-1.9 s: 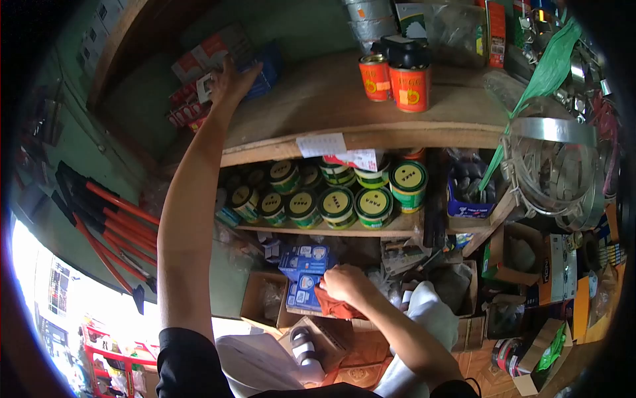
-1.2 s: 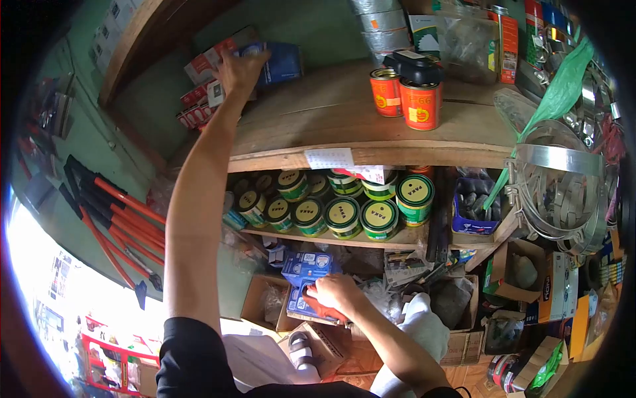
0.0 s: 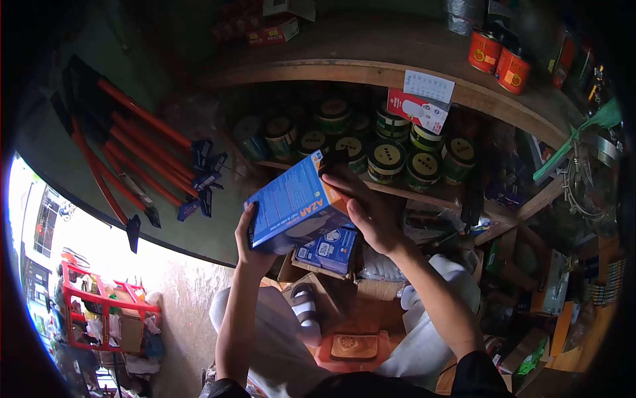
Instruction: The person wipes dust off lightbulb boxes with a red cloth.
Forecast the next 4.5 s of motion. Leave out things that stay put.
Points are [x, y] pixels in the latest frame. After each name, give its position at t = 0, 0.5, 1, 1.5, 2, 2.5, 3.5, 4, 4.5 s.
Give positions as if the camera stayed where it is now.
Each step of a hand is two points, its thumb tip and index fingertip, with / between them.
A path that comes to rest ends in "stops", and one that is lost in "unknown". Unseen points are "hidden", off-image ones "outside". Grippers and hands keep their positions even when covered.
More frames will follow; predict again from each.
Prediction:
blue 30W LED bulb box: [296, 206] [323, 208] [319, 189] [323, 191] [311, 187] [303, 187] [322, 186] [294, 203] [303, 208]
red cloth: [340, 177] [359, 174] [324, 171] [317, 182] [311, 190] [305, 214] [360, 193] [323, 209] [331, 200]
left hand: [251, 206]/[279, 198] [270, 212]/[298, 203] [292, 214]/[324, 201] [298, 220]/[327, 209] [286, 218]/[316, 203] [284, 225]/[304, 208] [307, 225]/[284, 200] [277, 209]/[300, 201] [281, 212]/[307, 205]
right hand: [347, 201]/[331, 173] [372, 172]/[354, 152] [325, 212]/[314, 185] [313, 218]/[305, 195] [314, 221]/[309, 193] [310, 253]/[296, 229] [358, 190]/[359, 172] [324, 223]/[321, 200] [329, 226]/[329, 195]

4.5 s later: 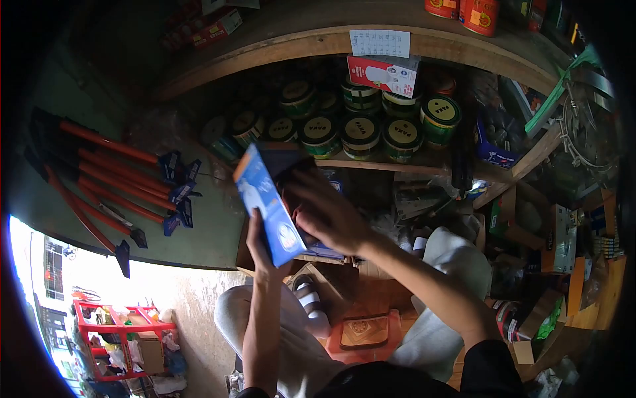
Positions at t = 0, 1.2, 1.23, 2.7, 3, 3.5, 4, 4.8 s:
blue 30W LED bulb box: [275, 202] [301, 224] [294, 220] [262, 206] [294, 216] [316, 221] [283, 213] [272, 163]
red cloth: [296, 189] [304, 178] [297, 175] [305, 210] [314, 184] [333, 170] [295, 193] [334, 194]
left hand: [252, 211]/[278, 197] [278, 219]/[299, 206] [268, 217]/[292, 203] [236, 217]/[259, 199] [263, 215]/[287, 203] [293, 216]/[310, 215] [261, 211]/[284, 193] [231, 173]/[260, 155]
right hand: [299, 218]/[293, 184] [304, 190]/[299, 162] [300, 202]/[294, 174] [301, 220]/[298, 192] [311, 202]/[313, 166] [330, 168]/[327, 145] [300, 217]/[290, 192] [325, 157]/[311, 146]

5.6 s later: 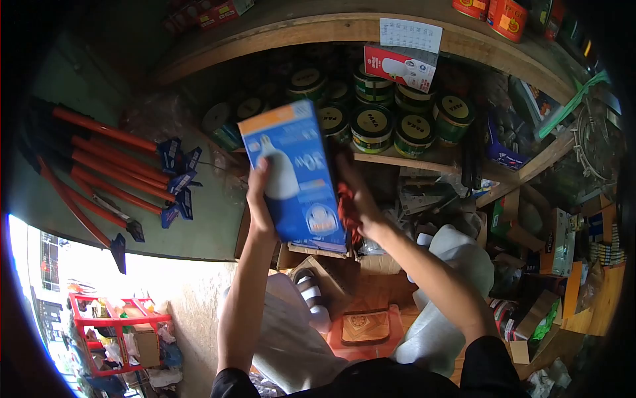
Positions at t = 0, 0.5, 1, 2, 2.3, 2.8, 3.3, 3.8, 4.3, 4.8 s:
blue 30W LED bulb box: [293, 174] [285, 180] [298, 183] [338, 216] [299, 190] [336, 192] [333, 193] [309, 179] [351, 195] [288, 206]
red cloth: [347, 204] [340, 222] [339, 207] [367, 155] [346, 210] [374, 170] [355, 181] [367, 200] [379, 163] [319, 189]
left hand: [260, 157]/[282, 151] [256, 169]/[284, 161] [278, 164]/[309, 160] [318, 201]/[320, 180] [258, 175]/[283, 165] [310, 170]/[323, 163] [307, 168]/[312, 154] [264, 171]/[282, 158] [307, 180]/[306, 163] [261, 169]/[272, 156]
right hand: [334, 163]/[321, 158] [336, 180]/[327, 176] [332, 183]/[331, 150] [373, 129]/[349, 132] [337, 161]/[325, 153] [373, 136]/[354, 132] [374, 142]/[348, 151] [359, 176]/[342, 168] [369, 123]/[359, 114] [331, 164]/[318, 158]

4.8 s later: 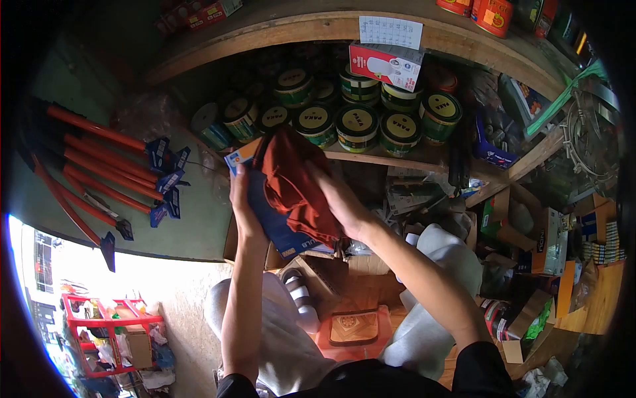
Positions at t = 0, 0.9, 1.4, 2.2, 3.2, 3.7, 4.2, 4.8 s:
blue 30W LED bulb box: [270, 204] [305, 206] [279, 202] [291, 216] [297, 195] [292, 216] [304, 226] [280, 197]
red cloth: [301, 187] [351, 180] [322, 201] [341, 202] [347, 196] [352, 181] [357, 182] [352, 195]
left hand: [243, 168]/[256, 155] [278, 172]/[269, 146] [244, 167]/[271, 160] [231, 184]/[261, 166] [295, 193]/[236, 148] [320, 240]/[337, 186] [333, 253]/[350, 203] [229, 178]/[255, 165]
right hand: [312, 162]/[301, 157] [327, 186]/[330, 156] [291, 199]/[295, 159] [324, 182]/[319, 168] [335, 175]/[325, 173] [321, 185]/[328, 169] [339, 164]/[331, 164] [325, 179]/[320, 153]

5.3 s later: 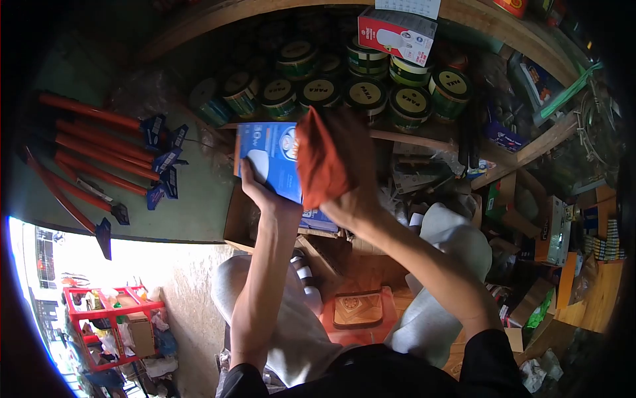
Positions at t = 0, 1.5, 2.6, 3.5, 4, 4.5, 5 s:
blue 30W LED bulb box: [273, 161] [264, 198] [278, 194] stops
red cloth: [330, 157] [362, 140] [358, 148] [370, 119] [301, 141] [287, 145] [329, 195]
left hand: [239, 152]/[267, 131] [254, 204]/[271, 200] [243, 201]/[244, 202] [316, 146]/[311, 141] [196, 126]/[194, 115] [161, 138]/[154, 123] [338, 178]/[337, 150]
right hand: [306, 164]/[318, 116] [380, 105]/[357, 110] [373, 107]/[348, 113] [389, 97]/[356, 90] [397, 107]/[369, 109] [431, 112]/[417, 110] [363, 206]/[340, 138]

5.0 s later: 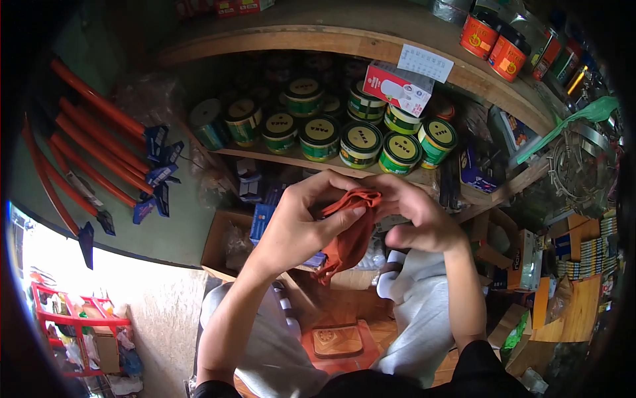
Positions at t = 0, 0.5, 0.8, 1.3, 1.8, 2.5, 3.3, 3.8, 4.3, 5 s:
red cloth: [350, 229] [389, 192] [394, 241] [386, 226] [372, 235] [368, 236] [359, 204] [363, 211] [340, 217] [302, 221]
left hand: [358, 215]/[356, 191] [362, 192]/[366, 184] [388, 206]/[390, 197] [387, 212]/[383, 204] [388, 212]/[388, 202] [374, 200]/[376, 186] [350, 172]/[345, 169] [346, 167]/[340, 167] [322, 161]/[319, 163] [265, 152]/[274, 163]
right hand: [386, 238]/[361, 181] [415, 181]/[406, 160] [403, 201]/[400, 193] [409, 200]/[407, 195] [396, 208]/[391, 199] [385, 202]/[387, 194] [382, 185]/[382, 183] [378, 194]/[388, 197] [363, 218]/[366, 211] [334, 233]/[333, 218]

